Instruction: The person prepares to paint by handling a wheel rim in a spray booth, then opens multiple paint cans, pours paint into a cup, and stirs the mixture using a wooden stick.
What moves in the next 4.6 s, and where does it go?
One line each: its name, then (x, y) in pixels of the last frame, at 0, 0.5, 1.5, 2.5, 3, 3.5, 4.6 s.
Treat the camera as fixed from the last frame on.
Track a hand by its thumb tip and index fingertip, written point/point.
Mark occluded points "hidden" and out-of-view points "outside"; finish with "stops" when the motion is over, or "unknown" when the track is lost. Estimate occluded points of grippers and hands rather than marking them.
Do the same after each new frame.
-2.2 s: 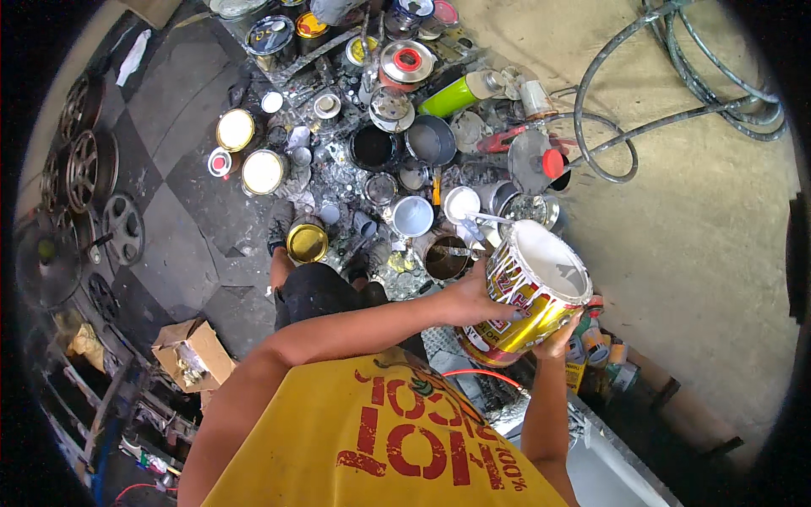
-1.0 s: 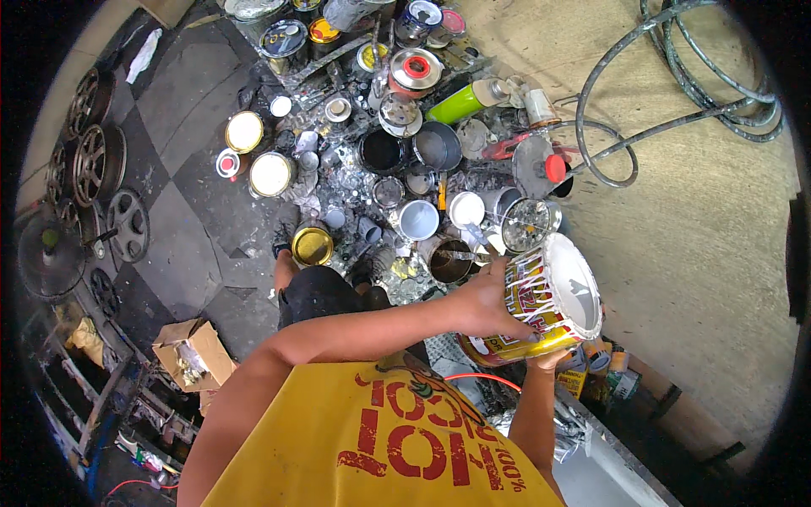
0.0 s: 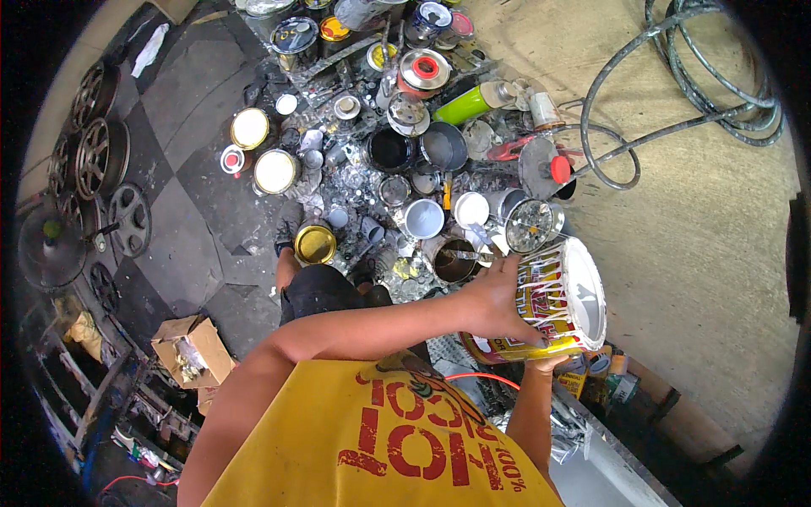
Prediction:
yellow paint can with white drips: (542, 302) (551, 311) (272, 197) (251, 147) stops
left hand: (531, 343)/(512, 256) (529, 356)/(519, 255) (280, 245)/(253, 197) (254, 250)/(255, 254) (264, 290)/(262, 292) (284, 298)/(269, 301) (293, 341)/(300, 333)
right hand: (579, 336)/(566, 301) (579, 328)/(564, 298) (327, 170)/(309, 193) (309, 263)/(325, 263) (360, 302)/(367, 291) (422, 308)/(416, 303) (403, 378)/(408, 364)

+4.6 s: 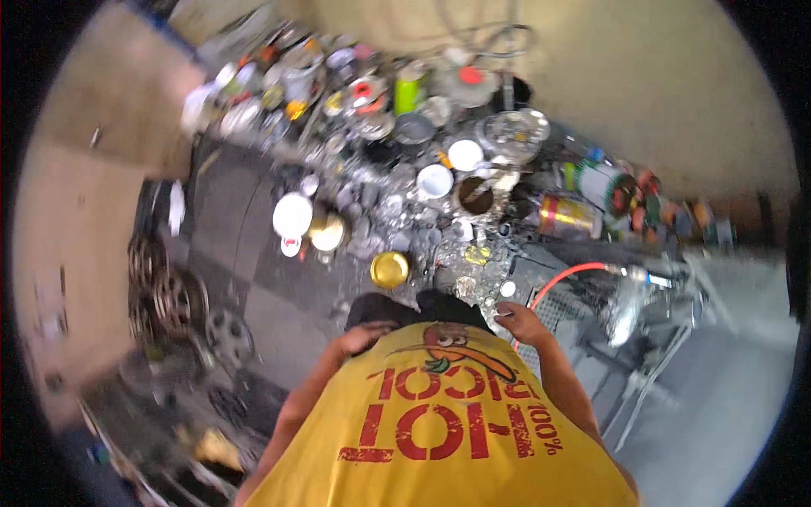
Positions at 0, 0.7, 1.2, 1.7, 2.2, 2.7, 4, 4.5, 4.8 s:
left hand: (388, 331)/(395, 327) (411, 415)/(413, 420) (375, 415)/(375, 412) (282, 382)/(291, 384) (226, 352)/(230, 351) (208, 314)/(214, 315) (125, 174)/(127, 179) (127, 145)/(127, 151) (131, 143)/(130, 149)
right hand: (497, 320)/(498, 308) (425, 293)/(417, 279) (386, 324)/(386, 305) (355, 284)/(364, 274) (241, 217)/(247, 213) (199, 236)/(213, 239) (243, 70)/(241, 72) (280, 61)/(280, 64) (284, 72)/(284, 72)

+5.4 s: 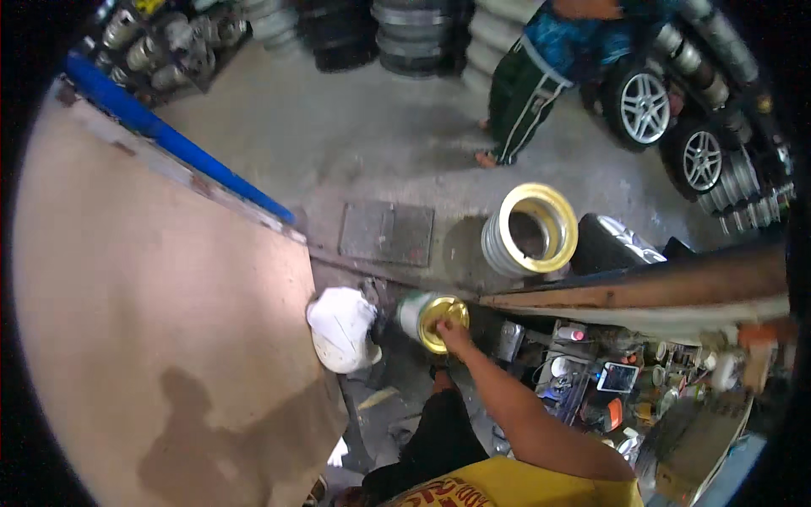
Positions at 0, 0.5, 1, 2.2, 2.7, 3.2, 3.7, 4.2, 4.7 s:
green and white can with gold top: (433, 321) (450, 482) outside outside outside outside (686, 499) (697, 468) (706, 460)
left hand: (369, 478)/(369, 476) (387, 495)/(382, 483) outside outside outside outside outside outside/(662, 497) (653, 498)/(657, 484)
right hand: (436, 325)/(441, 322) (442, 487)/(451, 479) outside outside outside outside (686, 502)/(703, 476) (707, 462)/(710, 444) (715, 453)/(716, 437)

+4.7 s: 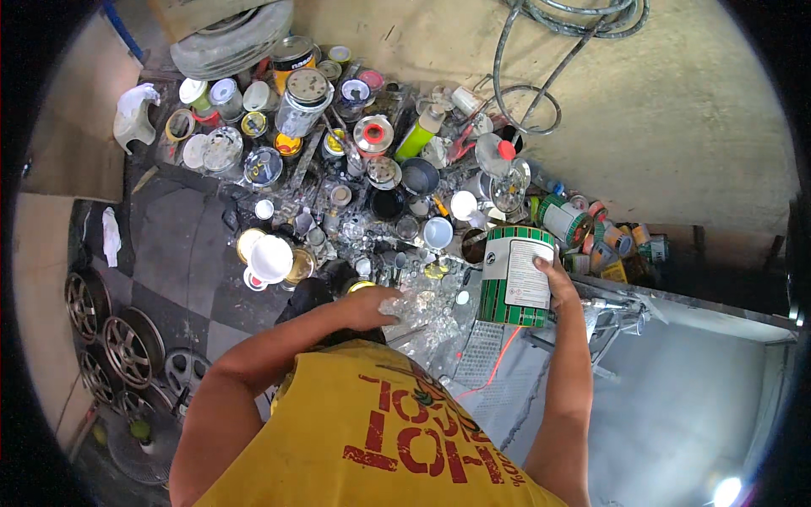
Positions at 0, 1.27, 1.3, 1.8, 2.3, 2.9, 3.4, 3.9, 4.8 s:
green and white can with gold top: (518, 275) (538, 263) (538, 264) (541, 268) (546, 271) (547, 275) stops
left hand: (394, 324)/(400, 296) (292, 290)/(287, 286) (289, 291)/(285, 288) (295, 285)/(290, 291) (292, 276)/(285, 277) (297, 279)/(292, 277) stops
right hand: (535, 260)/(537, 246) (541, 243)/(552, 221) (542, 244)/(553, 221) (544, 247)/(554, 222) (549, 250)/(563, 221) (547, 256)/(565, 225) (547, 257)/(563, 224) (552, 263)/(571, 224) (551, 264)/(569, 227)

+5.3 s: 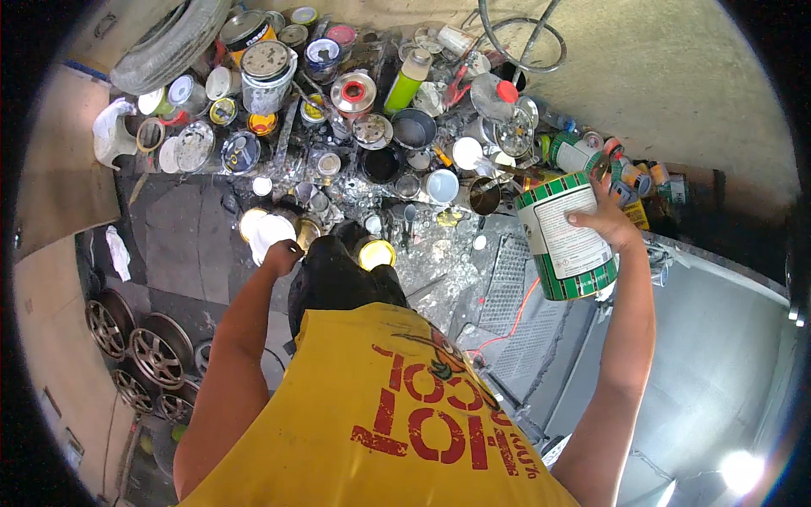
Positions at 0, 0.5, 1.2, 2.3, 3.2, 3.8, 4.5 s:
green and white can with gold top: (566, 236) (524, 245) (524, 283) (515, 301) (426, 324) (381, 306) (357, 223)
paint-splattered round lid: (514, 133) (514, 133) (517, 132) (573, 132) (275, 238) stops
left hand: (304, 253)/(298, 251) (336, 227)/(331, 220) (518, 126)/(523, 107) (573, 159)/(584, 97) (297, 259)/(266, 218) (332, 265)/(337, 267) (347, 212)/(345, 210)
right hand: (568, 221)/(583, 176) (528, 246)/(567, 205) (529, 324)/(549, 274) (521, 337)/(536, 293) (428, 373)/(462, 313) (393, 349)/(420, 284) (364, 227)/(377, 217)

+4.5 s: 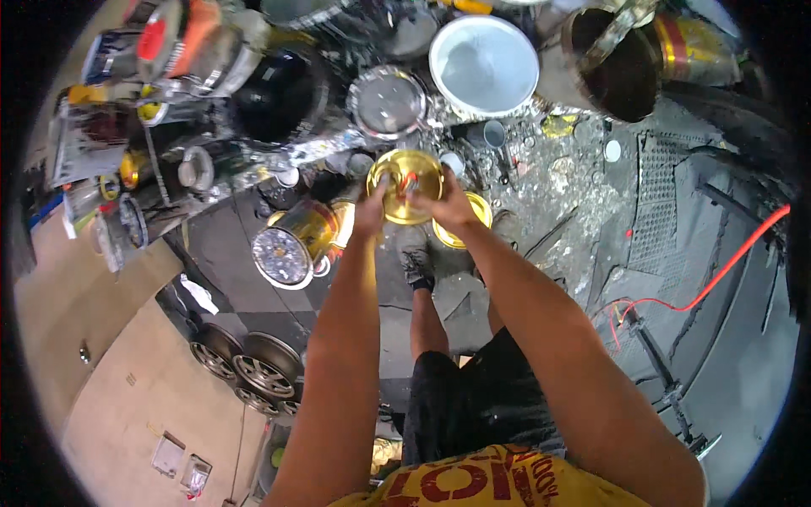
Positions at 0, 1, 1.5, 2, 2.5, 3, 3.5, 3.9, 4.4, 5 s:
white mixing cup: outside outside outside outside outside hidden outside outside (662, 491) (655, 494)
flat stirring stick: outside outside outside (648, 37) (670, 96) (682, 153) (720, 378) (706, 401) (682, 438) (675, 439)
left hand: (382, 175)/(385, 171) (484, 231)/(478, 220) (493, 31)/outside (489, 15)/outside (527, 18)/outside unknown
right hand: (407, 194)/(435, 166) (577, 359)/(582, 364) (653, 341)/(648, 339) (650, 324)/(644, 324) (659, 304)/(657, 300) unknown

